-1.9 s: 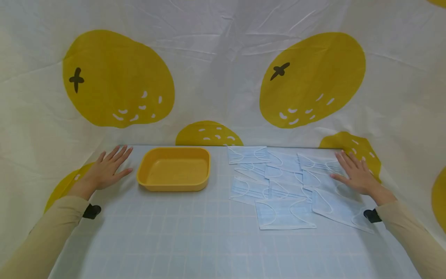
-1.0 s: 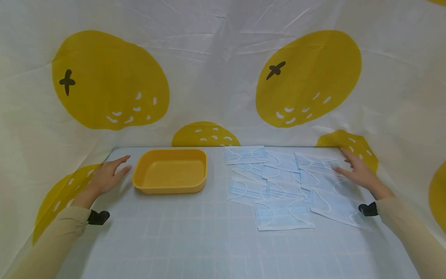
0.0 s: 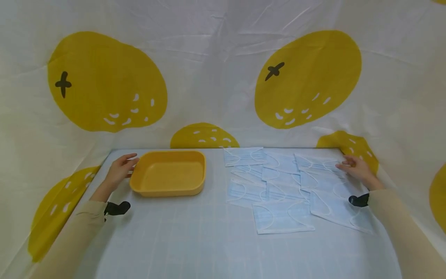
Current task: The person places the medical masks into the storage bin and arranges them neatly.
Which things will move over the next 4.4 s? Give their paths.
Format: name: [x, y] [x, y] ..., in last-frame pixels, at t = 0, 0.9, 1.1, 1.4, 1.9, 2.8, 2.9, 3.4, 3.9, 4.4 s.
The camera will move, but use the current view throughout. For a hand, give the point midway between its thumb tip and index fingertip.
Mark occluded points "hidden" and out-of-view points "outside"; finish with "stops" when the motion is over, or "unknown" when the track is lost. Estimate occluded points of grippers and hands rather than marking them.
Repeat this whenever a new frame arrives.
light blue medical mask: [320, 165] [320, 165] [320, 165] [320, 165] [318, 165] [315, 164] [315, 164] [313, 163] [313, 161] [311, 159]

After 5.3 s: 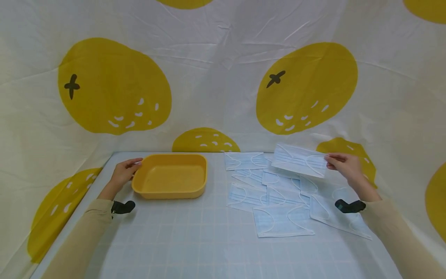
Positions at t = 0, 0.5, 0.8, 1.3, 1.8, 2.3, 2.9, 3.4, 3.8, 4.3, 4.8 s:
light blue medical mask: [300, 160] [288, 165] [280, 167] [266, 167] [252, 164] [238, 163] [221, 167] [207, 166] [194, 168] [184, 168] [177, 168]
right hand: [329, 156] [318, 159] [309, 161] [294, 159] [279, 156] [263, 155] [246, 157] [232, 157] [219, 159] [208, 158] [199, 158]

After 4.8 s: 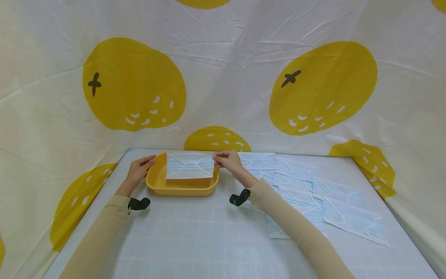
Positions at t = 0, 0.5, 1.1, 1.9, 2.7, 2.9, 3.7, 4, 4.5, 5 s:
light blue medical mask: [190, 166] [187, 168] [186, 170] [185, 173] [182, 175] stops
right hand: [212, 156] [208, 157] [204, 160] [202, 162] [201, 165] [201, 165] [208, 159] [216, 158] [230, 159] [250, 162]

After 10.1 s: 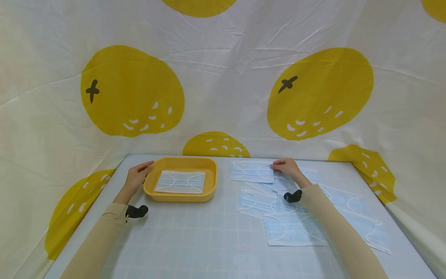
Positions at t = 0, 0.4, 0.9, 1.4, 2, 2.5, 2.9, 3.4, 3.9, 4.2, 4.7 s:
light blue medical mask: [252, 171] [251, 172] [250, 172] [249, 169] [248, 163] [241, 160] [231, 164] [220, 170] [208, 173] [202, 173] [195, 174]
right hand: [272, 166] [272, 167] [271, 167] [272, 165] [272, 160] [265, 156] [254, 160] [242, 165] [230, 167] [223, 167] [212, 166]

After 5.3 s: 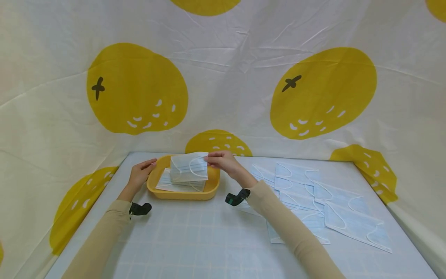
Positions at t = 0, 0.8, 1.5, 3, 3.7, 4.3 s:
light blue medical mask: [188, 167] [183, 171] [182, 176] [182, 180] stops
right hand: [205, 158] [198, 163] [199, 167] [201, 166] [206, 166] [218, 167]

